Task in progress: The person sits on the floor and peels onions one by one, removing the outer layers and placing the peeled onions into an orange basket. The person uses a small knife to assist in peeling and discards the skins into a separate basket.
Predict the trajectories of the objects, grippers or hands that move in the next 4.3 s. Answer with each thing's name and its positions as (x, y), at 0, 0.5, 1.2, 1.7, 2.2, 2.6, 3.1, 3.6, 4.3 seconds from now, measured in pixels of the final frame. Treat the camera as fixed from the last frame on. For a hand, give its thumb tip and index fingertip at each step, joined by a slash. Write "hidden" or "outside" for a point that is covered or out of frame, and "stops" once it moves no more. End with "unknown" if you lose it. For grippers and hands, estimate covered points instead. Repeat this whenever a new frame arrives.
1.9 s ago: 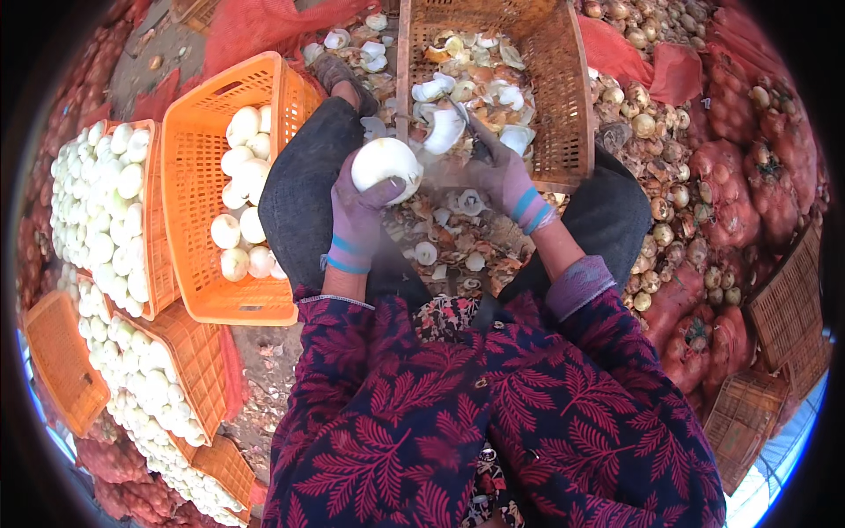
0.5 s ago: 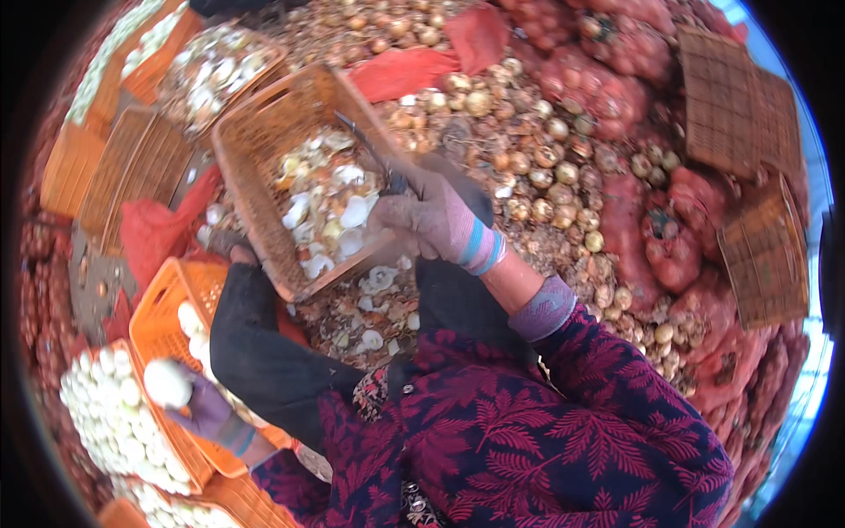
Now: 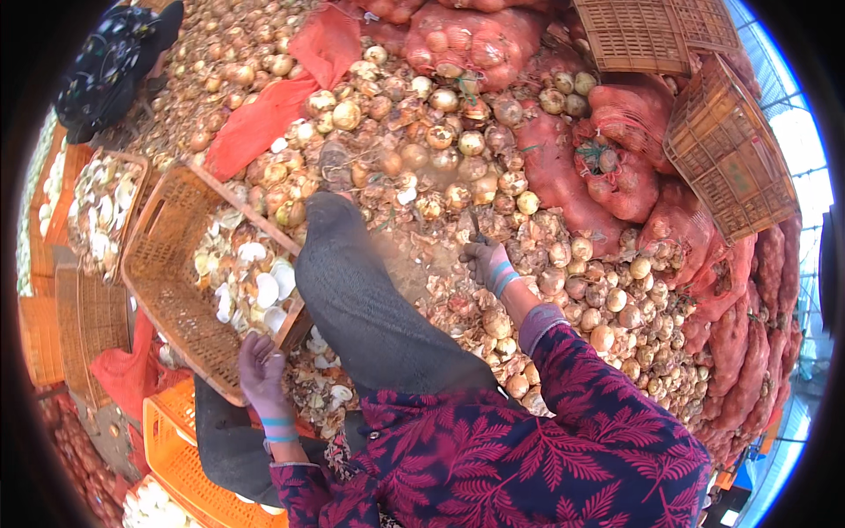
small knife: (474, 224) (501, 158) (455, 166) (377, 183) (301, 343) (285, 388) (279, 399) (258, 393) (255, 400)
large onion: hidden hidden (472, 112) (306, 156) (254, 348) (268, 383) (266, 414) (247, 409) (252, 399)
left hand: (278, 356)/(255, 336) (302, 332)/(286, 315) (311, 333)/(298, 320) (300, 304)/(255, 274) (274, 363)/(236, 330) (262, 407)/(259, 355) (266, 437)/(257, 386) (258, 413)/(228, 400) (269, 404)/(232, 395)
right hand: (465, 245)/(468, 238) (491, 169)/(494, 157) (467, 140)/(468, 134) (407, 208)/(371, 176) (346, 339)/(300, 335) (318, 386)/(270, 398) (307, 398)/(277, 399) (280, 390)/(248, 384) (277, 396)/(235, 383)

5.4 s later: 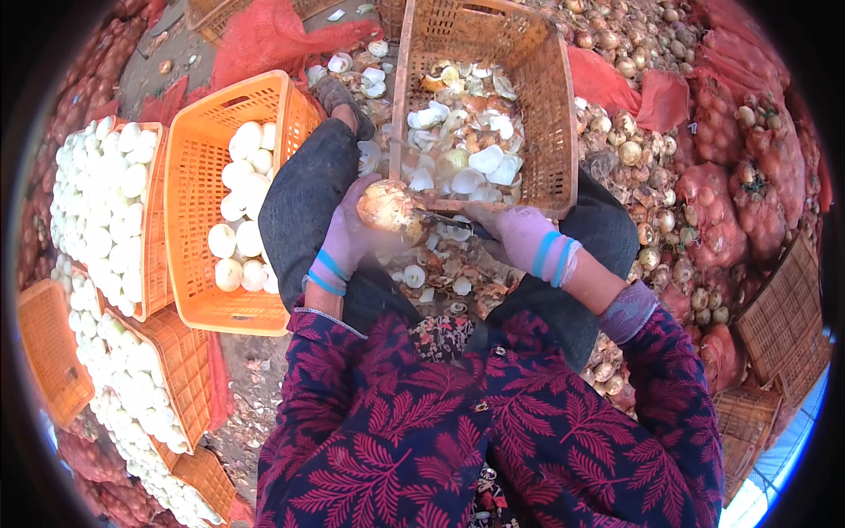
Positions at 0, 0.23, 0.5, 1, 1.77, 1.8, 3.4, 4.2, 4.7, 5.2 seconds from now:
small knife: (449, 219) (458, 226) (442, 218) (433, 207) (436, 217) (435, 211) (438, 159) (430, 184) (413, 213) (418, 205)
large onion: (391, 213) (395, 216) (390, 199) (390, 196) (381, 202) (384, 203) (412, 190) (397, 200) stops
left hand: (398, 238)/(379, 178) (402, 226)/(380, 182) (386, 194)/(387, 173) (409, 211)/(378, 168) (393, 206)/(370, 168) (395, 205)/(371, 167) (421, 220)/(384, 151) (412, 230)/(364, 177) (408, 223)/(365, 180) (404, 215)/(370, 179)
right hand: (484, 245)/(465, 210) (478, 260)/(464, 225) (464, 254)/(451, 222) (450, 250)/(442, 236) (456, 243)/(454, 227) (453, 238)/(451, 223) (441, 192)/(428, 174) (425, 200)/(421, 211) (448, 238)/(429, 183) (432, 230)/(421, 179)

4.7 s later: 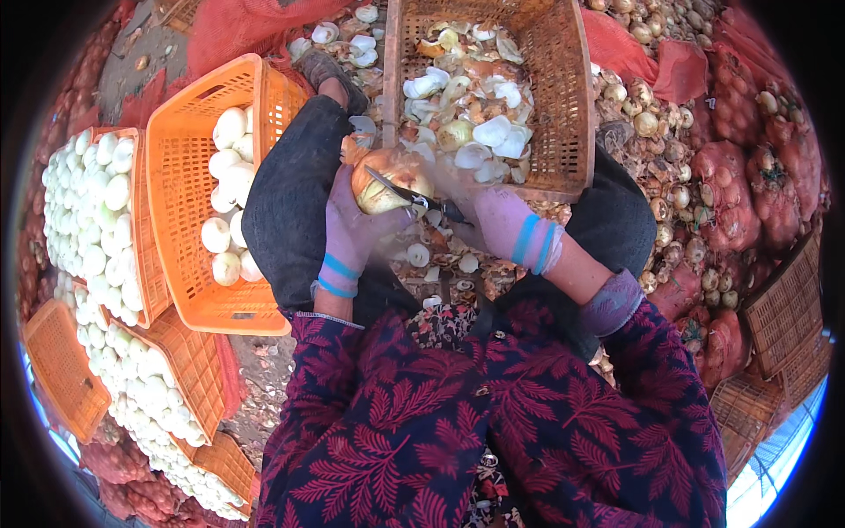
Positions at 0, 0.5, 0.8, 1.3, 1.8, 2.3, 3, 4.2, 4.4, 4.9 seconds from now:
small knife: (416, 198) (421, 189) (425, 190) (416, 167) (501, 116) (441, 147) (439, 131) (445, 187) (453, 209) (469, 231)
large onion: (389, 183) (391, 188) (388, 187) (381, 192) (405, 184) (397, 181) (410, 170) (426, 194) (411, 181) (384, 166)
left hand: (410, 211)/(360, 161) (405, 204)/(366, 161) (392, 201)/(377, 156) (381, 209)/(370, 152) (400, 199)/(398, 150) (400, 192)/(381, 167) (377, 181)/(366, 161) (419, 214)/(399, 175) (416, 209)/(387, 166) (401, 192)/(356, 154)
right hand: (456, 224)/(433, 163) (438, 217)/(424, 159) (438, 209)/(419, 148) (424, 197)/(412, 142) (482, 146)/(482, 106) (429, 182)/(430, 148) (438, 161)/(433, 146) (467, 227)/(464, 225) (468, 256)/(464, 252) (471, 265)/(475, 236)

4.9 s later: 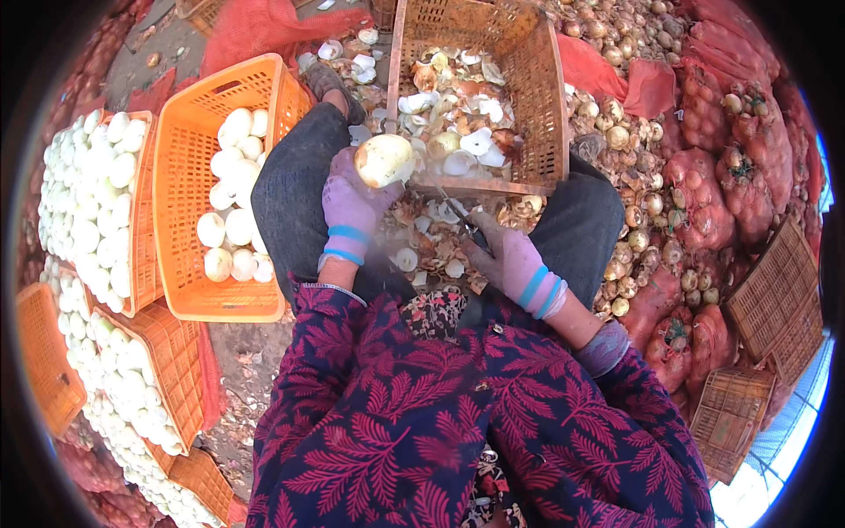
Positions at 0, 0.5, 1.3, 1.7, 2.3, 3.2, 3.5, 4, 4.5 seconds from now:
small knife: (459, 215) (498, 141) (506, 125) (425, 125) (387, 143) (418, 125) (434, 152) (435, 172) (406, 165)
large onion: (384, 161) (387, 163) (381, 167) (403, 168) (387, 185) (408, 165) (375, 170) (386, 159) (382, 168)
left hand: (398, 184)/(360, 149) (400, 184)/(363, 152) (394, 188)/(358, 153) (408, 192)/(376, 142) (391, 203)/(371, 169) (413, 179)/(392, 136) (390, 183)/(362, 151) (394, 179)/(366, 144) (394, 181)/(369, 147)
right hand: (462, 245)/(464, 221) (479, 168)/(483, 158) (490, 162)/(487, 158) (433, 142)/(431, 141) (403, 175)/(408, 161) (427, 148)/(420, 138) (431, 185)/(428, 140) (451, 188)/(449, 144) (423, 189)/(410, 135)

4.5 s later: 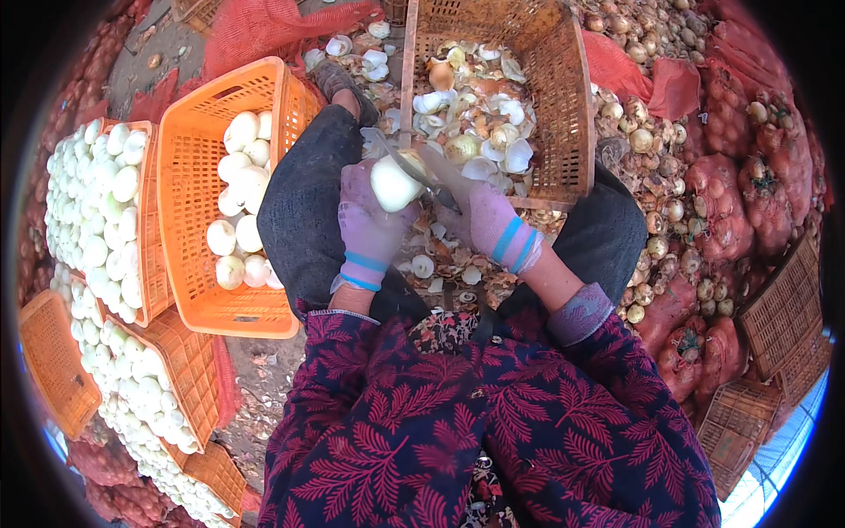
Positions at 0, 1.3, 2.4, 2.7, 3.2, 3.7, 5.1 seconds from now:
small knife: (422, 181) (433, 171) (709, 150) (657, 279) (624, 273) (640, 270) (437, 215)
large onion: (397, 181) (398, 157) (240, 204) stops
brown-skinned onion: hidden hidden hidden hidden hidden (640, 256) (405, 191)
left hand: (411, 198)/(382, 162) (387, 182)/(399, 142) (186, 302)/(191, 278) (249, 226)/(225, 196) (437, 215)/(457, 171) (455, 216)/(467, 171) (431, 218)/(381, 173)
right hand: (441, 208)/(427, 148) (457, 194)/(474, 127) (695, 192)/(686, 150) (647, 278)/(647, 277) (617, 274)/(617, 275) (635, 275)/(634, 276) (462, 253)/(448, 197)

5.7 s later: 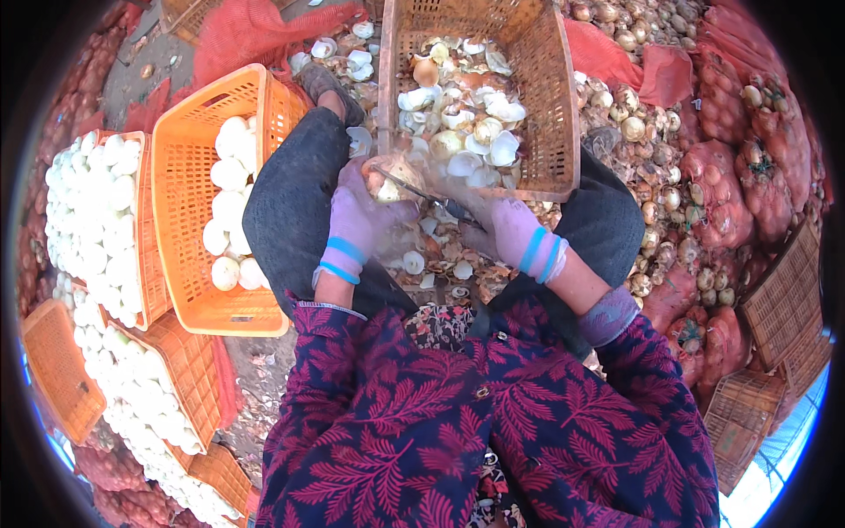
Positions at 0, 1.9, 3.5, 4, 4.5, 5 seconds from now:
brown-skinned onion: (392, 180) (382, 187) (382, 186) (375, 191) (375, 188) (385, 210)
left hand: (415, 207)/(367, 155) (397, 211)/(359, 161) (408, 207)/(366, 165) (391, 205)/(360, 165) (387, 200)/(363, 161) (393, 218)/(373, 166)
right hand: (459, 227)/(437, 179) (448, 213)/(435, 172) (448, 233)/(442, 218) (453, 230)/(449, 207) (430, 225)/(425, 188) (425, 211)/(414, 181)

